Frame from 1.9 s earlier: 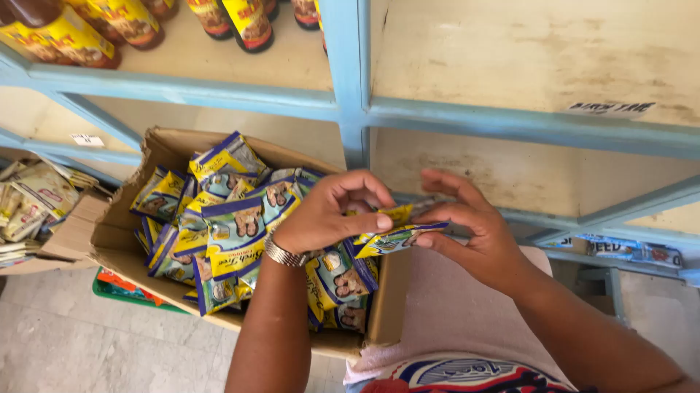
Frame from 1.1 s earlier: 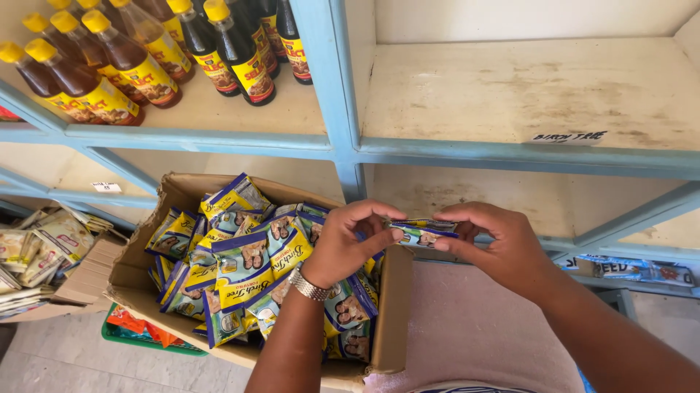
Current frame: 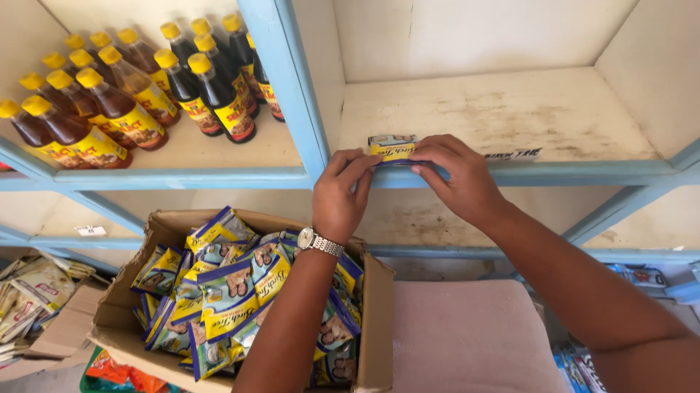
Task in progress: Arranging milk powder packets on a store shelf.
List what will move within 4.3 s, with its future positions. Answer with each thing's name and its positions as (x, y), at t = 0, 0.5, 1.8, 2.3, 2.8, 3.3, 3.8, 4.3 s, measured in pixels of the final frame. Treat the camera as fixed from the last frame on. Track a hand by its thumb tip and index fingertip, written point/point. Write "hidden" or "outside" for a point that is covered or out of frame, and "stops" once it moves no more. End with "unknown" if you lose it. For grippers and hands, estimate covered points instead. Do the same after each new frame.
yellow and blue Birch Tree milk packet: (394, 151) (385, 120) (390, 100) (392, 97) (383, 90) (384, 86) stops
left hand: (369, 169)/(377, 156) (383, 157)/(374, 137) (394, 144)/(380, 110) (402, 135)/(384, 108) (408, 132)/(384, 105) (400, 126)/(380, 102) stops
right hand: (414, 169)/(413, 157) (398, 146)/(397, 132) (405, 123)/(395, 106) (412, 131)/(400, 104) (410, 115)/(395, 91) (406, 127)/(398, 93) (403, 130)/(396, 97) (407, 116)/(397, 98)

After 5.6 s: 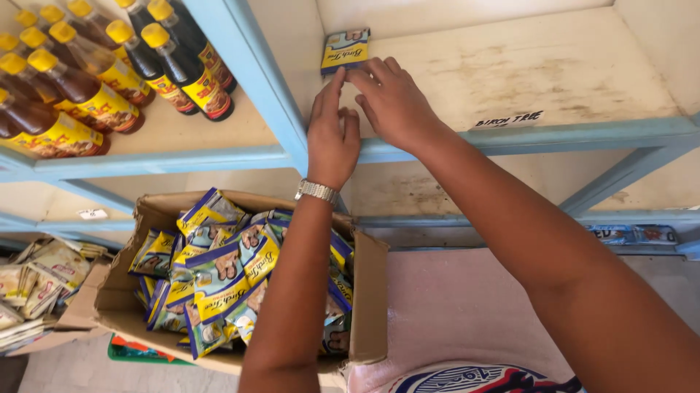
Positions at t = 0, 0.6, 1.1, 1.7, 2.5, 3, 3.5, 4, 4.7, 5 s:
yellow and blue Birch Tree milk packet: (345, 51) (330, 55) stops
yellow and blue Birch Tree milk packet: (340, 247) (332, 247) (331, 245) (342, 233) (366, 249) (367, 251) (381, 233) (371, 222) (366, 164) (362, 107)
left hand: (349, 111)/(338, 68) (319, 245)/(331, 224) (331, 237)/(328, 221) (336, 228)/(333, 220) (357, 239)/(353, 235) (357, 241)/(359, 231) (370, 255)/(367, 215) (356, 241)/(349, 200) (352, 204)/(334, 176) (350, 142)/(334, 119)
right hand: (362, 99)/(349, 75) (362, 198)/(364, 153) (345, 258)/(345, 220) (358, 243)/(360, 215) (382, 238)/(377, 233) (382, 241)/(383, 234) (398, 216)/(396, 207) (389, 228)/(395, 193) (392, 191)/(400, 168) (383, 132)/(392, 108)

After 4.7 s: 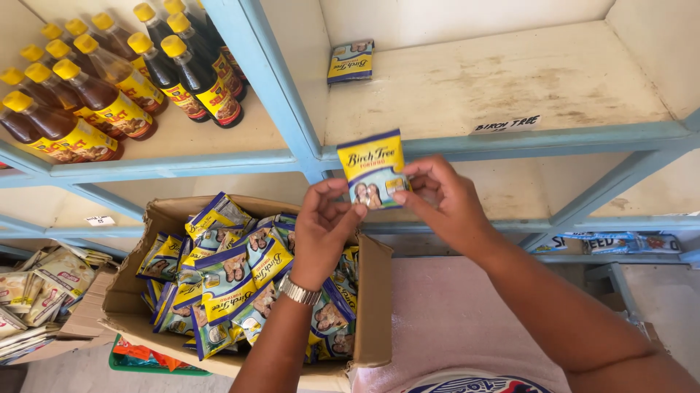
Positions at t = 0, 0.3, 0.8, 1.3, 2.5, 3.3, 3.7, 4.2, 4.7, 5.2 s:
yellow and blue Birch Tree milk packet: (374, 171) (372, 118) (366, 90) (359, 96) (336, 100) (335, 101) (335, 110) stops
yellow and blue Birch Tree milk packet: (330, 312) (330, 312) (330, 312) (330, 312) (330, 312) (330, 312) (330, 312) (313, 306) (335, 274) (361, 262)
left hand: (360, 210)/(344, 183) (359, 151)/(344, 129) (351, 111)/(350, 92) (347, 110)/(342, 100) (343, 131)/(346, 104) (346, 136)/(344, 99) (324, 239)/(331, 214) (323, 293)/(317, 277) (330, 302)/(330, 286) (343, 283)/(339, 268)
right hand: (400, 197)/(407, 175) (391, 141)/(400, 119) (377, 107)/(386, 91) (372, 116)/(373, 99) (368, 122)/(355, 101) (369, 118)/(361, 99) (362, 172)/(358, 141) (364, 234)/(358, 202) (357, 258)/(345, 232) (375, 241)/(377, 245)

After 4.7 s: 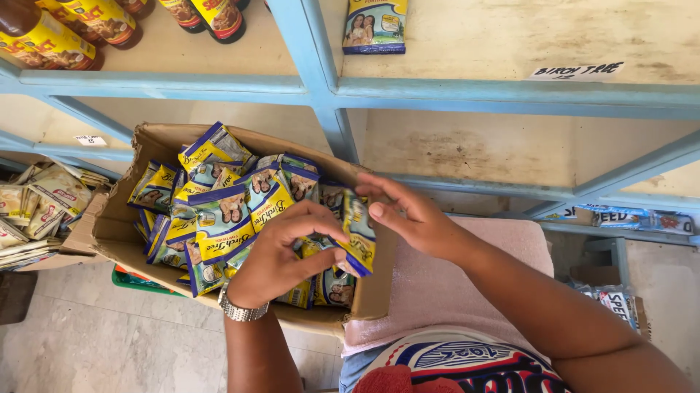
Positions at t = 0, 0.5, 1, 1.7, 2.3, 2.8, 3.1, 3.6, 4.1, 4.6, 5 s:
yellow and blue Birch Tree milk packet: (357, 234) (385, 220) (398, 236) (411, 212) (429, 169) (443, 118) (451, 35) outside outside outside outside
left hand: (342, 257)/(345, 240) (358, 236)/(354, 219) (371, 235)/(375, 202) (375, 196)/(376, 169) (417, 177)/(392, 126) (419, 148)/(387, 93) (423, 84)/(396, 30) outside outside (449, 2)/outside (450, 12)/outside
right hand: (376, 210)/(363, 178) (399, 192)/(400, 196) (411, 182)/(400, 190) (448, 210)/(397, 174) (441, 177)/(450, 122) (455, 147)/(474, 93) (452, 73)/(483, 16) outside (457, 2)/outside (462, 1)/outside (457, 9)/outside

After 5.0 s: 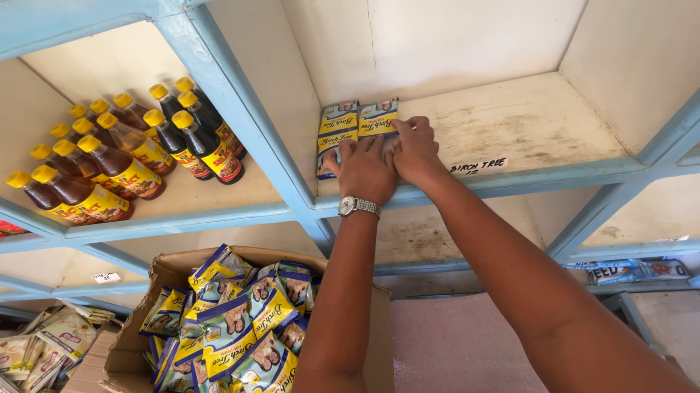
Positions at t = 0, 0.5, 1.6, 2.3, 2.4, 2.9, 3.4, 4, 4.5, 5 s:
yellow and blue Birch Tree milk packet: (268, 303) (268, 303) (268, 303) (268, 303) (268, 303) (323, 319) (366, 314) (446, 336) (483, 329) (491, 321)
left hand: (388, 152)/(381, 140) (390, 153)/(383, 136) (379, 149)/(382, 131) (281, 295)/(271, 269) (271, 310)/(248, 287) (333, 320)/(303, 304) (364, 348)/(348, 288) (448, 362)/(444, 314) (455, 346)/(449, 335) (456, 341)/(454, 339)
right hand: (397, 146)/(394, 123) (397, 148)/(396, 124) (388, 140)/(384, 126) (384, 258)/(369, 225) (379, 278)/(370, 243) (354, 354)/(345, 303) (386, 314)/(380, 299) (471, 336)/(461, 321) (489, 309)/(483, 314) (501, 295)/(496, 303)

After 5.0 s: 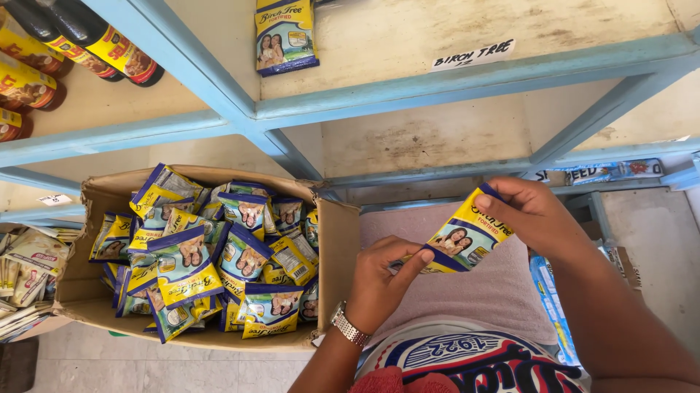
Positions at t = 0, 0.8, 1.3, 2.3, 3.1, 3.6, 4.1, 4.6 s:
yellow and blue Birch Tree milk packet: (468, 233) (426, 238) (431, 242) (417, 215) (417, 194) (325, 29) (321, 28) (309, 24)
left hand: (429, 255)/(426, 252) (418, 244)/(413, 229) (427, 247)/(416, 225) (418, 247)/(393, 207) (398, 234)/(373, 187) (315, 65)/(291, 24) (314, 59)/(303, 22) (315, 74)/(317, 45)
right hand: (481, 201)/(474, 209) (440, 249)/(430, 225) (447, 229)/(440, 190) (444, 233)/(439, 185) (446, 223)/(461, 167) (368, 78)/(361, 33) (358, 61)/(341, 17) (345, 61)/(330, 37)

